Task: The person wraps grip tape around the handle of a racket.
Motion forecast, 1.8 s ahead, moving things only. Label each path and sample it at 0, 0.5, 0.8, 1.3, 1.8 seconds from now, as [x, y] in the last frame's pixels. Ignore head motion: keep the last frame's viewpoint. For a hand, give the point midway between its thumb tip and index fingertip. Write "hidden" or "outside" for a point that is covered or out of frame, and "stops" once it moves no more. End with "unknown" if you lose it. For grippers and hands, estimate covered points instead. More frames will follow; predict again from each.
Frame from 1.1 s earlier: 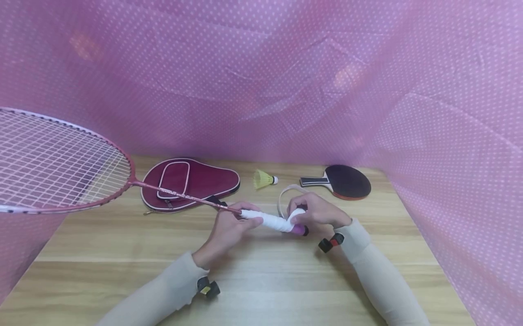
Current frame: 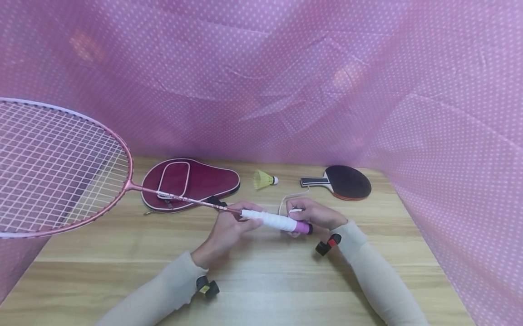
pink badminton racket: [157, 193] [159, 187] [157, 206] [168, 205] [177, 210]
white grip tape: [275, 220] [273, 212] [278, 222] [290, 232] [303, 232]
left hand: [259, 215] [253, 208] [260, 218] [268, 226] [280, 227]
right hand: [287, 218] [286, 213] [293, 230] [311, 238] [323, 226]

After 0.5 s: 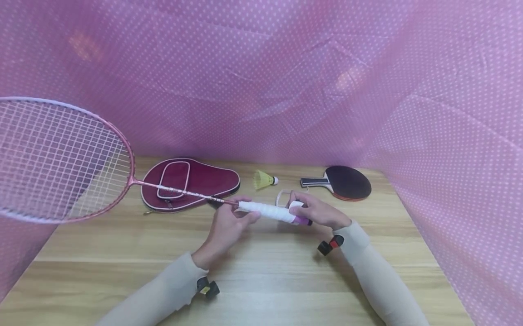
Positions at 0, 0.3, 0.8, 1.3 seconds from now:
pink badminton racket: [159, 187] [157, 206] [168, 205] [178, 210]
white grip tape: [273, 212] [279, 222] [291, 232] [304, 233]
left hand: [253, 208] [261, 218] [268, 226] [280, 228]
right hand: [287, 213] [293, 230] [311, 238] [324, 226]

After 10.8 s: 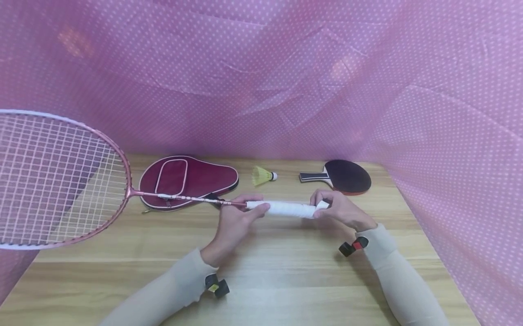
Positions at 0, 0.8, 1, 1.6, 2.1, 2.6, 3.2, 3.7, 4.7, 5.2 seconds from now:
pink badminton racket: [161, 196] [163, 192] [163, 197] [153, 202] [152, 194] [153, 195] [152, 203] [154, 213] [160, 227] [162, 216]
left hand: [263, 201] [263, 204] [263, 206] [259, 201] [258, 201] [258, 202] [259, 201] [263, 204] [269, 214] [266, 210]
right hand: [312, 213] [313, 209] [313, 209] [313, 208] [311, 202] [310, 202] [314, 202] [317, 200] [321, 205] [315, 195]

